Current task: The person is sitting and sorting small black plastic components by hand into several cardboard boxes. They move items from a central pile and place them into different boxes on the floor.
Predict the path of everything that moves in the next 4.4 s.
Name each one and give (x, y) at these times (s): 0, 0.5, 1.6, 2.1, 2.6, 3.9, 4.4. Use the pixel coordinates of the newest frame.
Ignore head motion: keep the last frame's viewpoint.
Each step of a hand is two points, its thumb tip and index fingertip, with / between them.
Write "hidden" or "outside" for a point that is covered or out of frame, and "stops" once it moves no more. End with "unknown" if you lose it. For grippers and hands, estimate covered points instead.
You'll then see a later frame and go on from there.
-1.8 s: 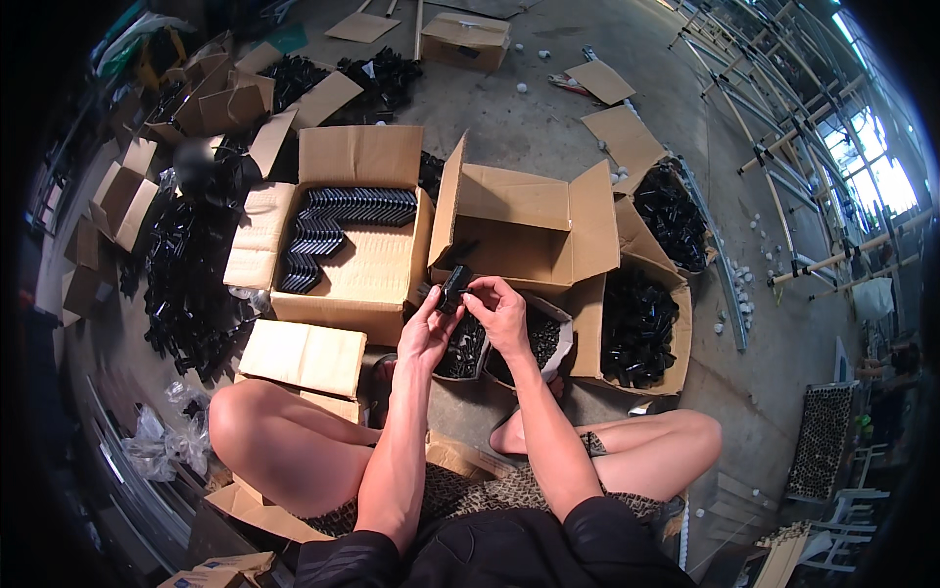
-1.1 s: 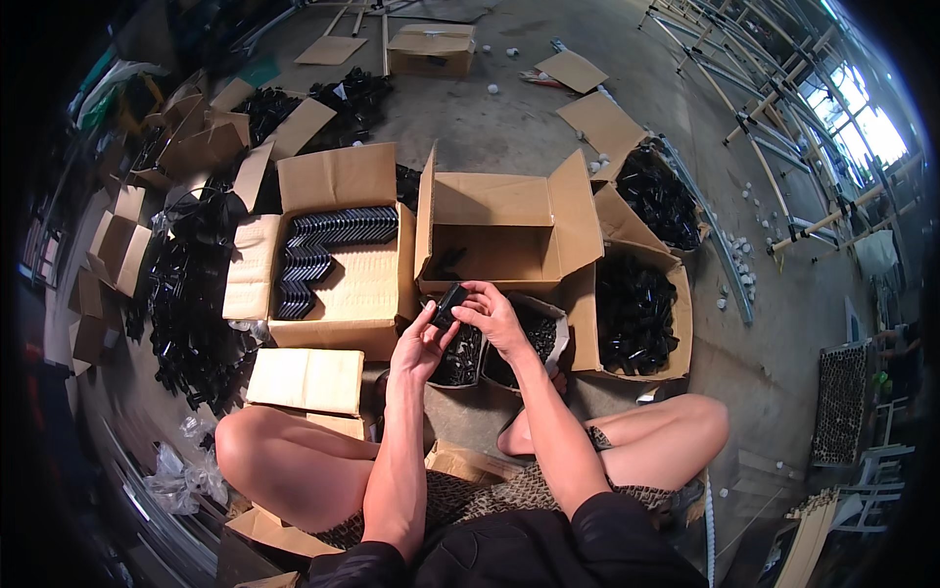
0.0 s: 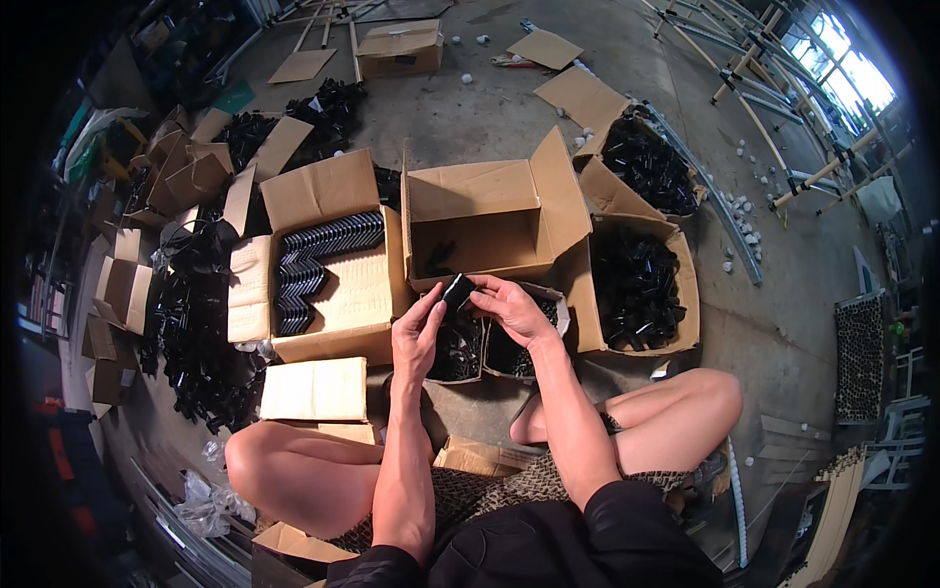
right hand: (475, 294)/(463, 281) (474, 292)/(465, 283) (515, 360)/(519, 355) (515, 358)/(518, 353) (506, 344)/(506, 341) (459, 302)/(465, 304) (456, 308)/(462, 303)

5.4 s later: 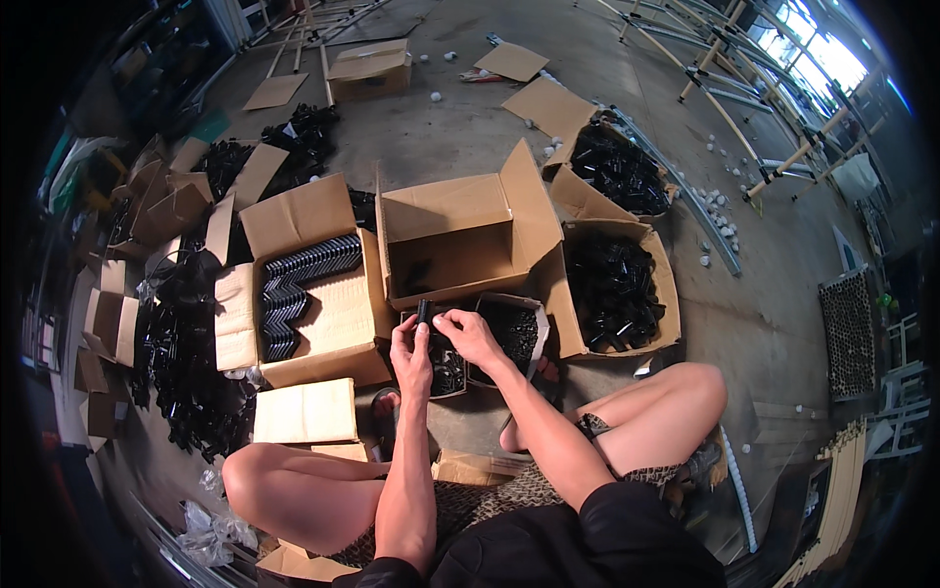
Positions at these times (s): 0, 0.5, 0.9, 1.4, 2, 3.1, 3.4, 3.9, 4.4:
black two-piece pipe joint: (426, 315) (431, 316) (482, 320) hidden hidden hidden hidden hidden hidden
black pipe joint half: hidden hidden hidden hidden hidden (410, 294) (427, 311) (403, 334) (402, 334)
black pipe joint half: (420, 270) (420, 270) (420, 270) (420, 270) hidden (420, 293) (433, 309) (407, 333) (404, 335)
left hand: (423, 325)/(420, 317) (427, 326)/(422, 319) (438, 324)/(434, 320) (295, 283)/(297, 287) (312, 301)/(312, 303) (417, 313)/(411, 300) (423, 315)/(428, 318) (416, 336)/(409, 341) (415, 342)/(396, 334)
right hand: (438, 320)/(442, 323) (438, 325)/(440, 331) (496, 309)/(486, 317) (523, 274)/(513, 265) (444, 288)/(446, 288) (429, 304)/(426, 293) (440, 326)/(440, 316) (432, 345)/(437, 332) (449, 363)/(449, 359)

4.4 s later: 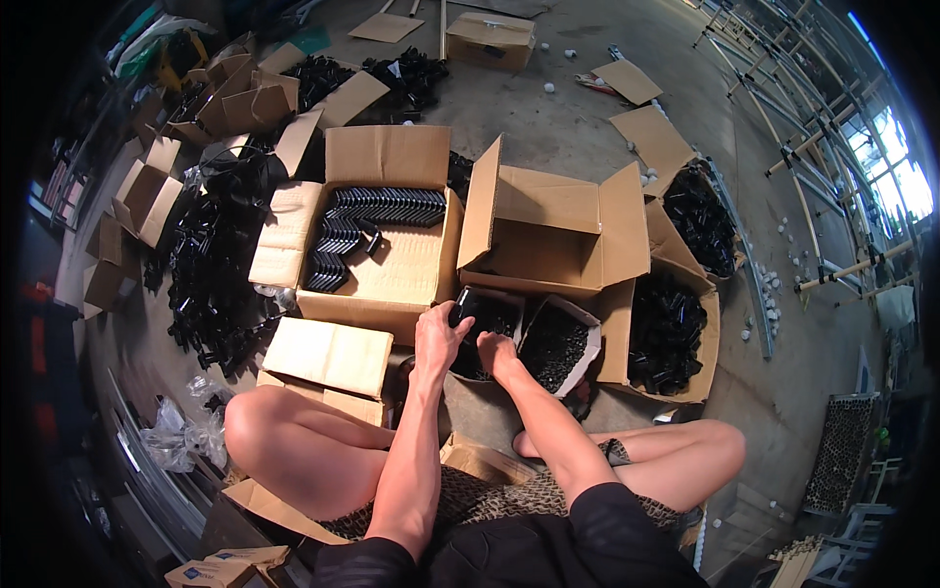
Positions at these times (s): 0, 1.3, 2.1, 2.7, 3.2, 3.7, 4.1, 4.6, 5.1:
black pipe joint half: (461, 307) (483, 305) (494, 305) (506, 304) (506, 301) (497, 306) (501, 294) (492, 305) (500, 303)
black pipe joint half: (466, 310) (489, 309) (500, 309) (514, 309) (514, 306) (500, 310) (504, 297) (496, 309) (506, 307)
left hand: (472, 320)/(454, 306) (489, 319)/(476, 296) (499, 320)/(487, 296) (495, 313)/(493, 296) (496, 313)/(496, 298) (492, 306)/(490, 306) (496, 295)/(501, 298) (488, 304)/(491, 302) (495, 307)/(491, 301)
right hand: (487, 349)/(487, 346) (507, 309)/(503, 313) (514, 310)/(505, 308) (513, 317)/(504, 305) (509, 313)/(502, 305) (534, 331)/(534, 324) (548, 367)/(545, 359) (539, 358)/(545, 362) (529, 320)/(529, 323)

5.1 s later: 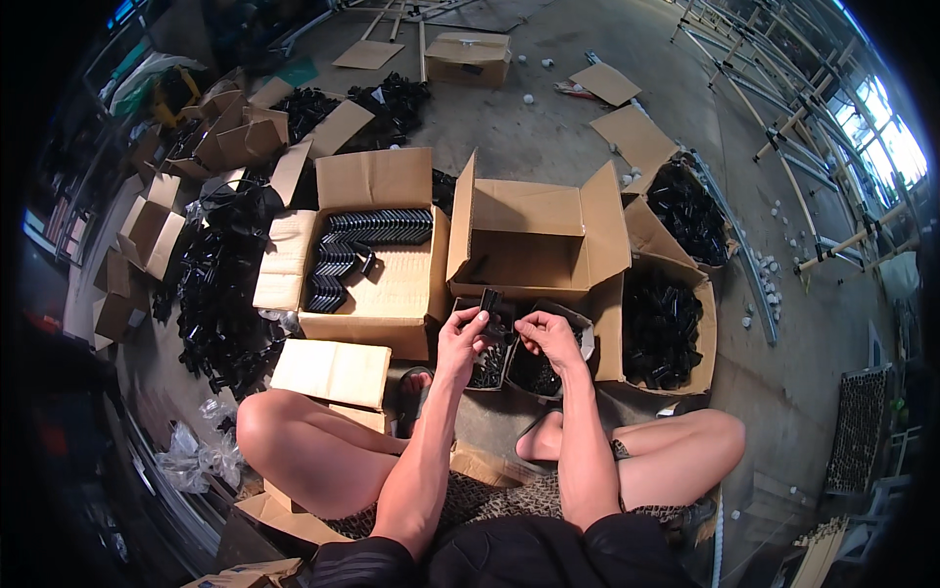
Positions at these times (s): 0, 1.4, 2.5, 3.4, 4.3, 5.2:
left hand: (483, 314)/(480, 309) (480, 305)/(470, 300) (478, 311)/(469, 304) (477, 312)/(470, 306) (480, 335)/(472, 313) (463, 333)/(452, 320)
right hand: (518, 324)/(518, 328) (498, 303)/(502, 309) (490, 306)/(497, 311) (492, 309)/(497, 317) (487, 304)/(484, 318) (495, 312)/(498, 304)

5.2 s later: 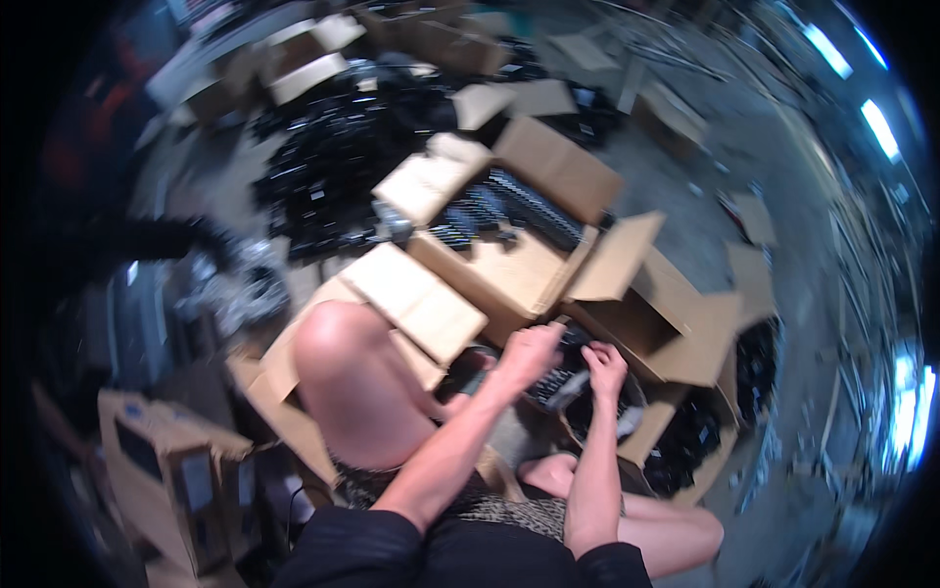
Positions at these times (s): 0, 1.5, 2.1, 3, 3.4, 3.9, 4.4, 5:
black pipe joint half: (571, 347) (602, 345) (589, 338) (576, 357) (586, 352) (592, 340) stops
black pipe joint half: (576, 350) (603, 349) (590, 343) (577, 362) (587, 357) (594, 344) stops
left hand: (559, 354)/(558, 338) (587, 351)/(590, 336) (587, 348)/(580, 337) (572, 353)/(570, 346) (580, 353)/(577, 344) (585, 349)/(582, 337) stops
right hand: (585, 352)/(589, 347) (600, 362)/(597, 345) (597, 351)/(592, 347) (568, 399)/(574, 398) (606, 368)/(607, 362) (593, 358)/(596, 353) stops

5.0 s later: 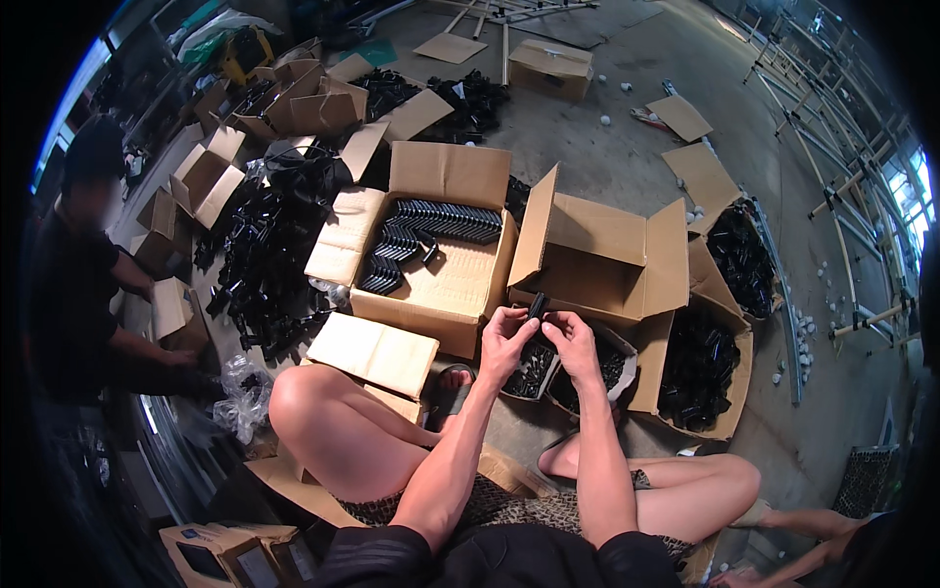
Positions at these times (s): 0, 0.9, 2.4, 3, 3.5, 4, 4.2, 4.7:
black pipe joint half: (538, 309) (540, 311) (719, 334) hidden hidden hidden hidden hidden
black pipe joint half: (542, 310) (545, 312) (722, 337) hidden hidden hidden hidden hidden
black pipe joint half: (427, 251) (427, 251) hidden (432, 254) (453, 268) (507, 295) (501, 300) hidden
black pipe joint half: hidden hidden hidden hidden (563, 261) (518, 293) (510, 302) hidden
left hand: (535, 321)/(528, 313) (538, 323)/(530, 315) (493, 204)/(484, 203) (439, 258)/(429, 258) (457, 275)/(457, 272) (498, 283)/(518, 307) (509, 304)/(508, 327) (494, 314)/(485, 318)
right hand: (546, 323)/(546, 321) (551, 320)/(547, 322) (719, 339)/(708, 327) (542, 288)/(546, 286) (556, 271)/(560, 268) (520, 310)/(523, 296) (513, 329)/(511, 314) (505, 356)/(509, 354)

